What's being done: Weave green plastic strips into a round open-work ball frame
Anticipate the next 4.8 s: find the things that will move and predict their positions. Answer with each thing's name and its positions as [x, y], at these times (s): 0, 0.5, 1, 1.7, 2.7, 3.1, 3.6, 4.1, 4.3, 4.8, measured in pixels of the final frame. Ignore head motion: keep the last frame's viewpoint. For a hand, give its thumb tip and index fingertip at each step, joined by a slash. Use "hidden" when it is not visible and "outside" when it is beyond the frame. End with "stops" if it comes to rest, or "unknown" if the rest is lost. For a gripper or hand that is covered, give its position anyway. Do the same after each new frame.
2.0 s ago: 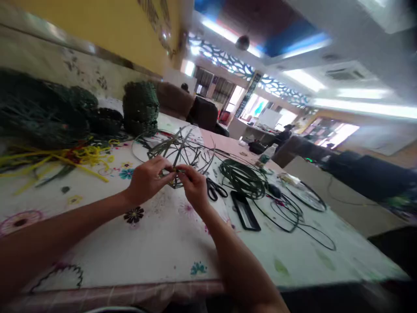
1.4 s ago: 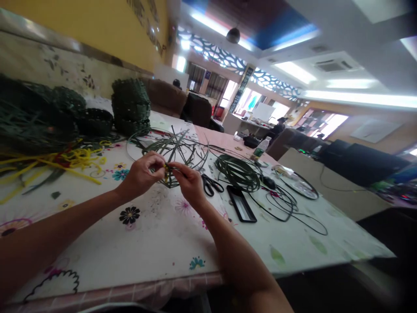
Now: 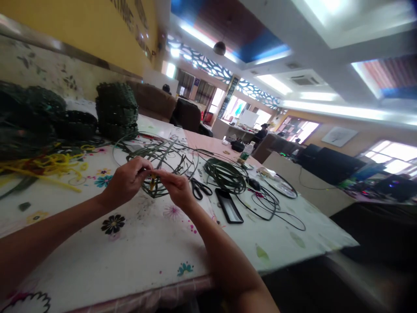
left hand: [151, 170]/[151, 172] [153, 172]/[150, 168] [151, 173]/[154, 170] [152, 178]/[153, 178] [151, 173]/[152, 169] [144, 171]/[143, 175] [146, 178]/[145, 179] [154, 181]/[156, 181] stops
right hand: [161, 180]/[150, 177] [162, 177]/[162, 172] [155, 182]/[154, 180] [155, 178]/[154, 179] [157, 177]/[155, 179] [154, 180]/[152, 182] [159, 179]/[156, 180] [157, 180]/[154, 181] [157, 180]/[154, 180] [155, 181]/[152, 183]

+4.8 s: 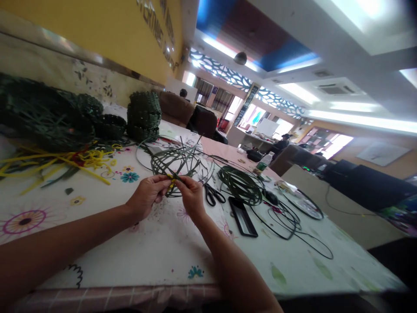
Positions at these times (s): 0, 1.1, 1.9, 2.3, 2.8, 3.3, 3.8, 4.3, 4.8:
left hand: [174, 182]/[173, 181] [167, 179]/[167, 179] [167, 177]/[165, 177] [171, 180]/[170, 179] [168, 182]/[168, 183] [170, 183]/[171, 180] [168, 180]/[169, 183] [172, 184]/[170, 180] [172, 180]/[175, 179]

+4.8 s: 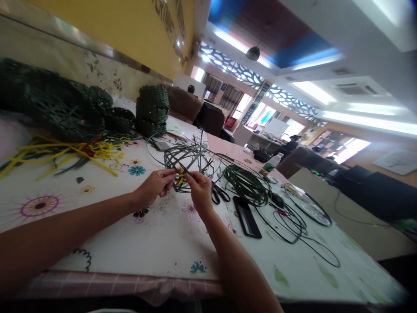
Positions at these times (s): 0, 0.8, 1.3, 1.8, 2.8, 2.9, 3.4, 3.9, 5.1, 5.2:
green woven strip ball frame: [187, 161] [186, 160] [184, 161] [185, 160] [185, 160] [183, 161] [176, 175] [178, 178] [168, 182] [168, 182]
short yellow tie strip: [180, 177] [181, 180] [172, 187] [178, 185] [176, 185] [175, 189] [174, 205] [176, 204] [174, 209] [174, 209]
left hand: [179, 175]/[182, 175] [182, 177]/[181, 179] [171, 180]/[166, 183] [177, 180]/[175, 181] [174, 180]/[171, 183] [171, 185]/[167, 189] [156, 200]/[158, 203] [166, 188]/[169, 182] [175, 206]/[174, 209] [175, 206]/[175, 208]
right hand: [186, 174]/[183, 177] [185, 176]/[183, 179] [174, 183]/[172, 187] [181, 180]/[179, 184] [179, 181]/[176, 183] [177, 185]/[176, 189] [178, 217]/[172, 211] [183, 218]/[173, 211] [184, 217]/[179, 217] [185, 217]/[178, 216]

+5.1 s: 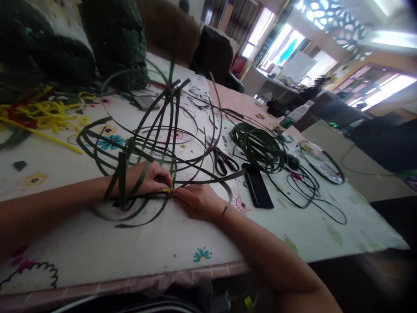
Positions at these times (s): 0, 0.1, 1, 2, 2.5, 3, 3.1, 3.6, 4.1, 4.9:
left hand: [167, 188]/[168, 189] [167, 188]/[168, 188] [169, 190]/[166, 190] [166, 192]/[165, 191] [162, 198]/[162, 196] [167, 197]/[166, 192] [170, 190]/[162, 192] [169, 195]/[166, 194] [171, 190]/[168, 193] [165, 184]/[159, 184]
right hand: [180, 199]/[174, 199] [182, 199]/[173, 198] [175, 197]/[183, 200] [175, 197]/[174, 194] [175, 198]/[175, 195] [176, 198]/[175, 195] [176, 198]/[175, 195] [175, 198]/[174, 194] [175, 199]/[173, 193] [174, 198]/[177, 197]

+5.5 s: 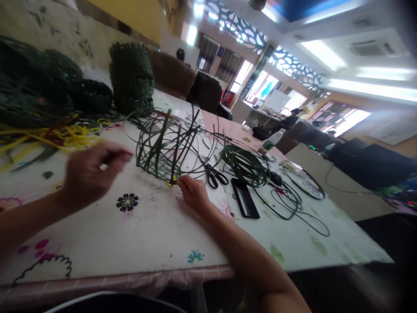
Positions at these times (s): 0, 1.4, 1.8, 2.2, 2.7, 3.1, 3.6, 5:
green woven strip ball frame: [168, 150] [164, 146] [160, 162] [160, 166] [159, 163] [178, 142] [148, 126] [145, 138]
short yellow tie strip: [172, 182] hidden [166, 191] [167, 191] [169, 188] [175, 165] [146, 142] hidden
right hand: [177, 182]/[178, 186] [164, 179]/[166, 184] [167, 205]/[165, 202] [173, 206]/[168, 203] [172, 202]/[167, 197] [183, 157]/[181, 160] [157, 131]/[159, 143] [159, 136]/[161, 146]

